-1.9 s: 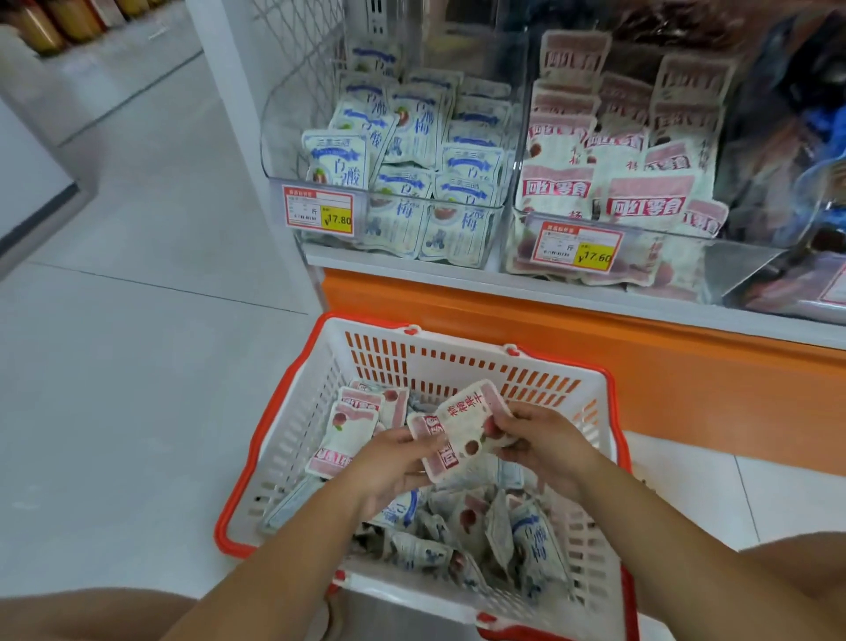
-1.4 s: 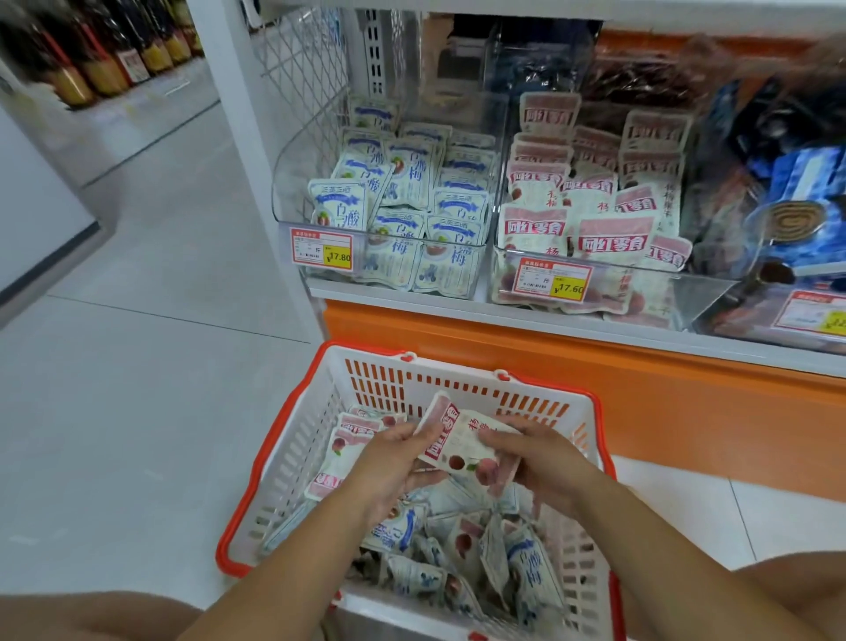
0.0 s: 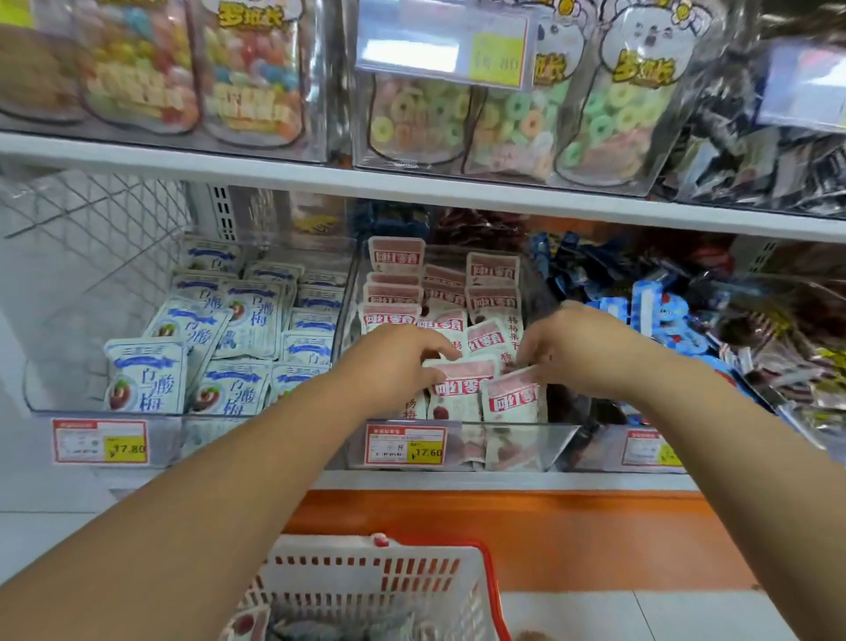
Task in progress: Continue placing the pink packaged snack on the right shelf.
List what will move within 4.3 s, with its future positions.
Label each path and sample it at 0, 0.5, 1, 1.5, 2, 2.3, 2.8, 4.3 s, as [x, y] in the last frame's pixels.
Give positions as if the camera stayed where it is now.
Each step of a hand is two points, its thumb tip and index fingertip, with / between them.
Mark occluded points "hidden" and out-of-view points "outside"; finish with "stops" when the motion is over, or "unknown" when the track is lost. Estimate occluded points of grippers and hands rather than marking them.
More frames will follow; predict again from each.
pink snack packet: hidden hidden hidden outside outside outside outside [502, 328]
left hand: [442, 370]/[457, 348] [432, 365]/[450, 332] outside outside outside [319, 624]/[345, 626] [306, 615]/[321, 605] [496, 306]/[483, 310]
right hand: [523, 373]/[519, 366] [541, 356]/[514, 334] outside outside outside/[354, 638] outside outside [515, 302]/[523, 302]

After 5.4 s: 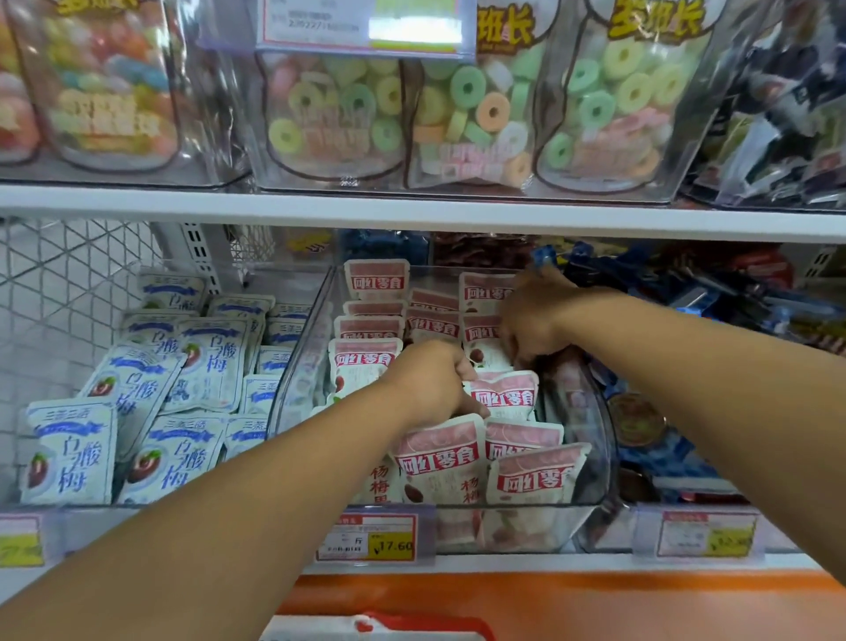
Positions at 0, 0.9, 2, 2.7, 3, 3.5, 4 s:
pink snack packet: hidden hidden outside outside outside outside [217, 617]
left hand: [489, 412]/[473, 379] [478, 381]/[467, 337] outside outside outside outside [229, 551]/[248, 505]
right hand: [514, 355]/[510, 343] [501, 322]/[499, 316] outside outside outside outside [266, 548]/[285, 554]

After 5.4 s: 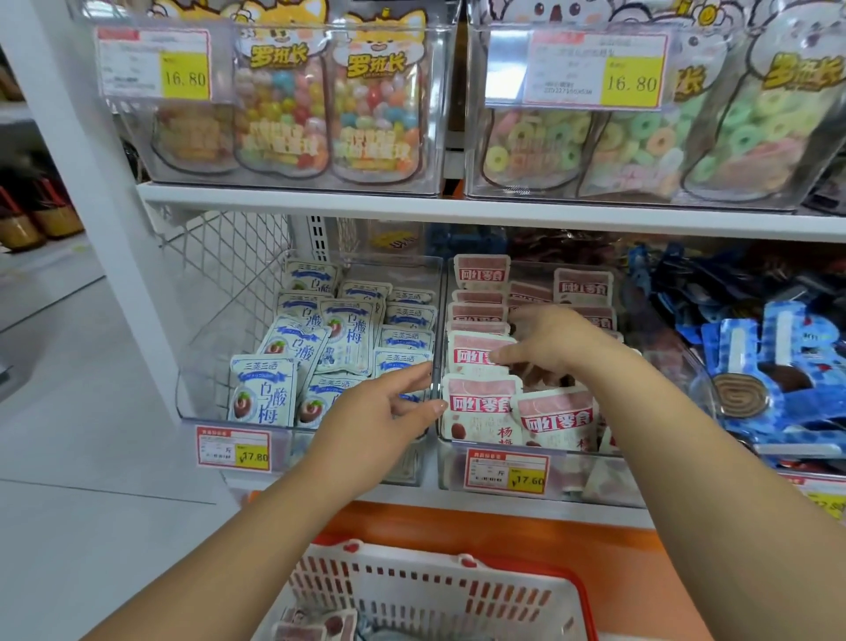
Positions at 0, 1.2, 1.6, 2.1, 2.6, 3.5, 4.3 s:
pink snack packet: [481, 359] [498, 368] stops
pink snack packet: hidden outside outside [372, 614] [399, 586] [502, 275] [476, 285]
left hand: [442, 401]/[434, 350] outside outside outside [354, 602]/[371, 587] [453, 376]/[435, 321] [440, 376]/[425, 329]
right hand: [486, 359]/[495, 337] outside [375, 640]/[373, 623] outside/[391, 637] [401, 634]/[389, 602] [494, 282]/[501, 281] [496, 270]/[507, 274]

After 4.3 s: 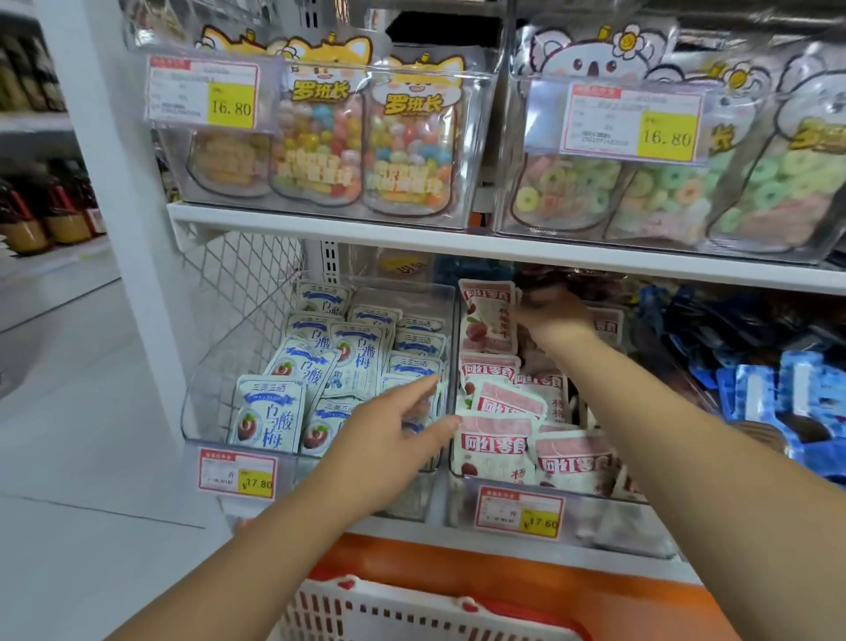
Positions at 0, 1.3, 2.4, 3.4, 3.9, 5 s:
pink snack packet: hidden outside [442, 584] [490, 340] [493, 361] [493, 361]
left hand: [456, 412]/[441, 362] outside [413, 601]/[422, 586] [463, 427]/[452, 372] [407, 447]/[414, 423] outside
right hand: [511, 304]/[521, 309] outside [467, 561]/[442, 550] [496, 353]/[516, 358] [505, 291]/[508, 277] outside

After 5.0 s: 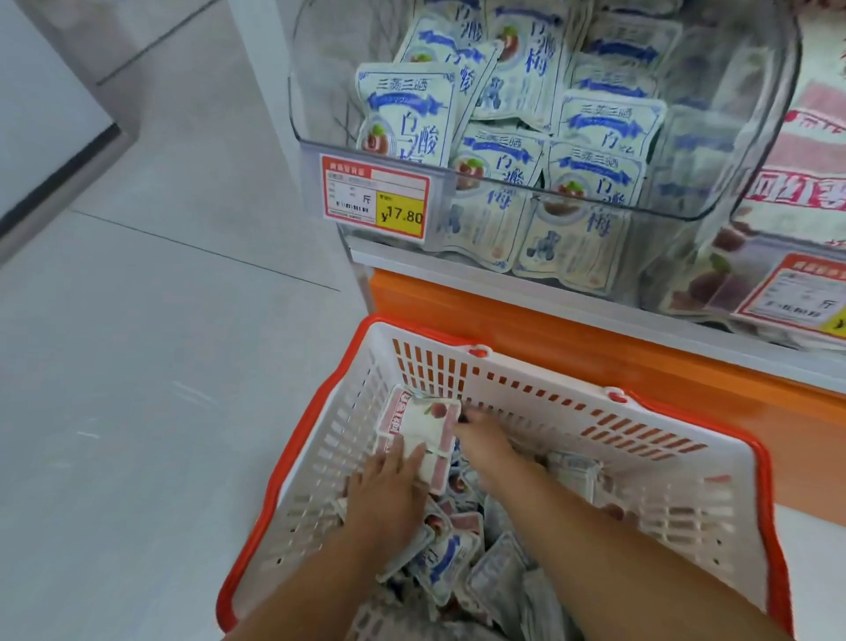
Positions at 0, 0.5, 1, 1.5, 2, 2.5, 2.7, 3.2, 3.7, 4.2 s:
pink snack packet: [419, 423] [422, 432] [489, 443] [579, 458] outside outside outside outside outside outside
pink snack packet: [434, 468] [434, 468] [434, 468] [434, 468] [434, 468] [434, 468] [434, 468] [434, 468] [434, 468] [415, 457]
left hand: [424, 473]/[421, 434] [411, 405]/[435, 420] [488, 475]/[496, 432] [586, 494]/[566, 413] outside [831, 30]/outside [822, 32]/outside [825, 29]/outside [496, 325]/[514, 295] [397, 478]/[398, 453]
right hand: [449, 413]/[441, 408] [434, 447]/[427, 447] [552, 425]/[525, 416] [640, 437]/[577, 436] outside outside outside outside [709, 306]/[694, 295] [466, 465]/[455, 457]

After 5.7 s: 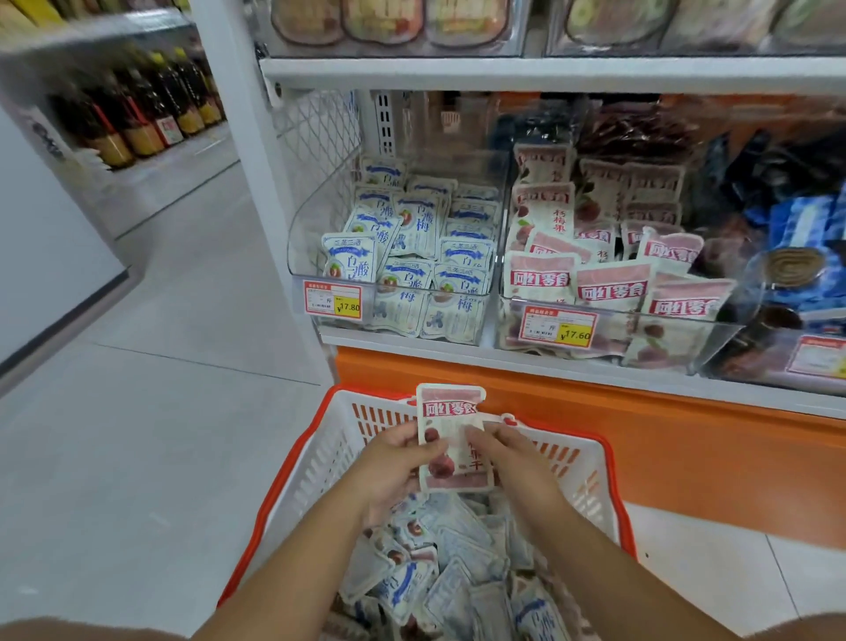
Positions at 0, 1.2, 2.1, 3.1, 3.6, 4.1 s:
pink snack packet: [453, 437] [606, 210] stops
pink snack packet: hidden hidden hidden [446, 504] [489, 477] [502, 452]
left hand: [448, 444]/[453, 432] [519, 217]/[514, 196] [390, 519]/[396, 498] [424, 518]/[415, 492] [470, 482]/[477, 476] [497, 475]/[495, 449]
right hand: [466, 428]/[458, 426] [607, 201]/[629, 198] [455, 501]/[446, 501] [456, 481]/[458, 492] [510, 432]/[494, 447] [509, 438]/[502, 435]

